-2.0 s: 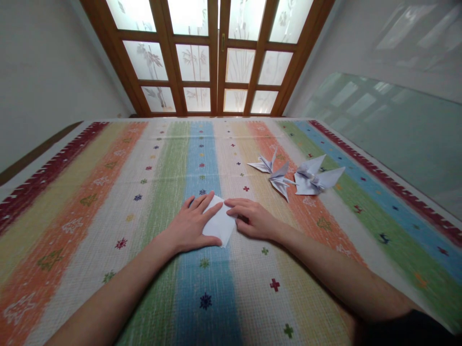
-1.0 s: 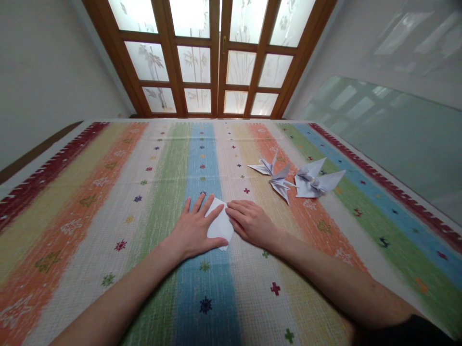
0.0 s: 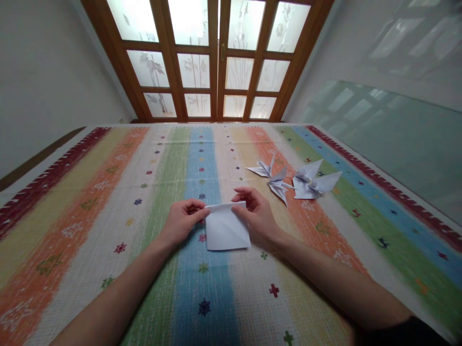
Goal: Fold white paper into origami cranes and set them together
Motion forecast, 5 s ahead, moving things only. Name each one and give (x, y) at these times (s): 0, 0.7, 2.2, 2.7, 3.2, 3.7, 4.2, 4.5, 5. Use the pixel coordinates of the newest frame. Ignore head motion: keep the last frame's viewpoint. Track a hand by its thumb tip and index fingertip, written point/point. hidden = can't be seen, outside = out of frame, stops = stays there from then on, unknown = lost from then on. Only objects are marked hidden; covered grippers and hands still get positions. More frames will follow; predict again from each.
white folded paper square: (227, 228) (226, 222) (222, 253) (215, 263) (207, 219) (215, 209) (231, 198) (230, 201) (228, 202)
left hand: (210, 209)/(207, 210) (207, 203)/(206, 199) (216, 222)/(213, 225) (213, 241)/(222, 234) (213, 258)/(216, 258) (225, 238)/(217, 237) (223, 233)/(225, 237) (224, 235)/(227, 238) (223, 237)/(228, 241)
right hand: (232, 207)/(235, 192) (232, 205)/(233, 199) (225, 227)/(227, 217) (229, 230)/(233, 227) (228, 238)/(233, 236) (235, 238)/(230, 238) (241, 236)/(229, 234) (240, 240)/(229, 238) (243, 243)/(228, 239)

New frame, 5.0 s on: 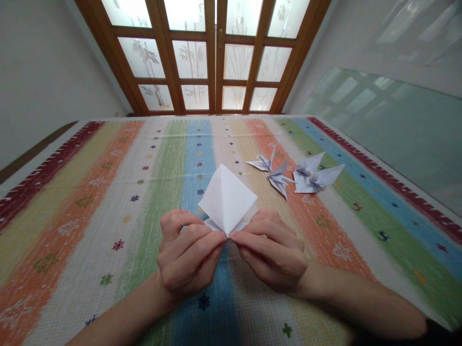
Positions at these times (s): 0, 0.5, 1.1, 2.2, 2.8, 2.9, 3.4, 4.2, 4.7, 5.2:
white folded paper square: (227, 198) (225, 197) (226, 210) (234, 234) (227, 247) (229, 239) (228, 248) (217, 221) (220, 212) (223, 207)
left hand: (221, 234)/(226, 239) (224, 230)/(226, 237) (222, 233)/(230, 237) (233, 230)/(238, 234) (219, 214)/(220, 206) (221, 214)/(223, 211) (217, 210)/(219, 219) (202, 200)/(204, 193) (222, 234)/(220, 200) (228, 225)/(220, 196)
right hand: (242, 240)/(227, 237) (241, 237)/(230, 237) (234, 227)/(234, 227) (228, 229)/(232, 234) (228, 219)/(227, 224) (230, 216)/(228, 222) (230, 213)/(230, 224) (223, 198)/(226, 208) (229, 194)/(226, 188) (239, 218)/(232, 207)

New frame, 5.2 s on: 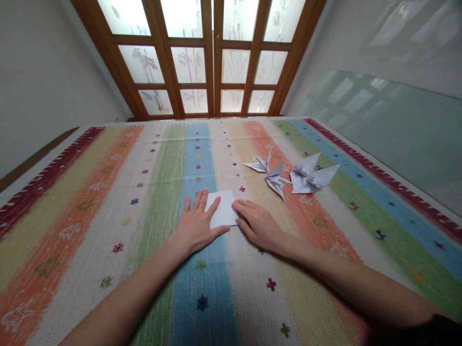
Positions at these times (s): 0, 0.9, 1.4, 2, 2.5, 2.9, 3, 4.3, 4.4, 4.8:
left hand: (227, 227)/(218, 198) (214, 225)/(205, 197) (220, 230)/(211, 195) (218, 242)/(215, 205) (211, 238)/(212, 218) (209, 217)/(210, 215) (209, 219)/(210, 216) (214, 206)/(211, 210) stops
right hand: (238, 219)/(230, 209) (233, 221)/(224, 202) (230, 228)/(229, 194) (230, 227)/(226, 217) (232, 225)/(228, 221) (231, 228)/(229, 220) (231, 229)/(228, 219) (230, 214)/(235, 220) stops

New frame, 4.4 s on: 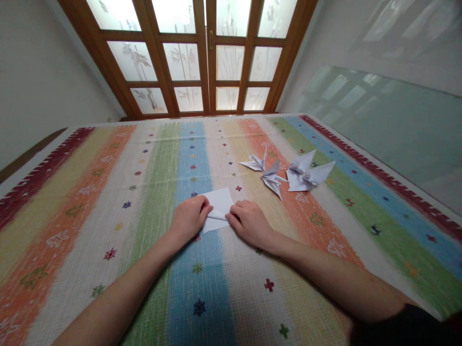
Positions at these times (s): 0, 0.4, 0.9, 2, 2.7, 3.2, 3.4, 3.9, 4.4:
white folded paper square: (218, 209) (218, 209) (216, 205) (216, 207) (212, 212) (211, 220) stops
left hand: (210, 206)/(206, 211) (209, 205)/(205, 208) (215, 219)/(219, 216) (223, 252)/(220, 215) (205, 232)/(206, 214) (200, 228)/(204, 211) (200, 232)/(204, 210) (202, 236)/(204, 211) (201, 236)/(205, 211)
right hand: (227, 214)/(232, 220) (226, 215)/(231, 219) (225, 214)/(231, 218) (234, 227)/(224, 225) (228, 203)/(223, 204) (236, 220)/(222, 222) (233, 217)/(223, 223) (218, 217)/(218, 221) (211, 210)/(216, 213)

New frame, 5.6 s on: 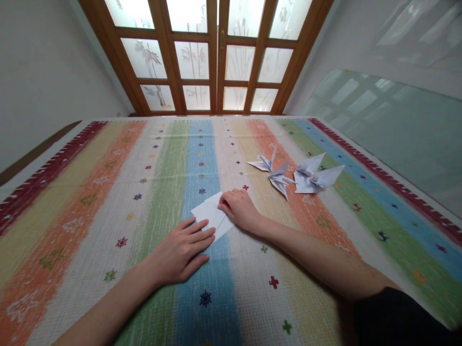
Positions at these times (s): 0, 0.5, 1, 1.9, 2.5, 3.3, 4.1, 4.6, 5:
left hand: (207, 257)/(218, 241) (222, 230)/(215, 232) (217, 229)/(224, 215) (202, 245)/(212, 237) (213, 233)/(219, 212) (215, 240)/(220, 213) (215, 240)/(218, 211) (216, 253)/(213, 200) (215, 255)/(212, 206)
right hand: (218, 205)/(221, 207) (220, 201)/(225, 201) (231, 216)/(225, 211) (224, 234)/(220, 219) (222, 256)/(212, 234) (218, 242)/(220, 217) (218, 246)/(218, 228) (222, 236)/(214, 206) (221, 237)/(213, 199)

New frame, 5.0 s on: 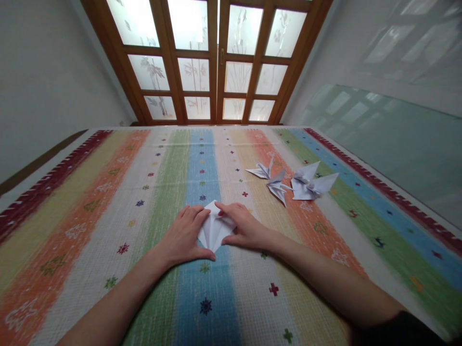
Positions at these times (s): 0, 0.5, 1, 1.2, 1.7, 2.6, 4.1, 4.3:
white folded paper square: (214, 226) (215, 223) (216, 220) (217, 221) (216, 221) (217, 220) (216, 210) (215, 212)
left hand: (216, 261)/(213, 212) (216, 254)/(205, 227) (210, 237)/(209, 224) (212, 240)/(215, 209) (214, 239)/(215, 207) (206, 230)/(214, 209) (199, 216)/(206, 200) (199, 218)/(208, 201)
right hand: (221, 243)/(213, 205) (228, 231)/(228, 233) (231, 218)/(229, 217) (233, 219)/(233, 221) (229, 231)/(227, 223) (231, 230)/(229, 229) (222, 244)/(219, 232) (218, 240)/(219, 229)

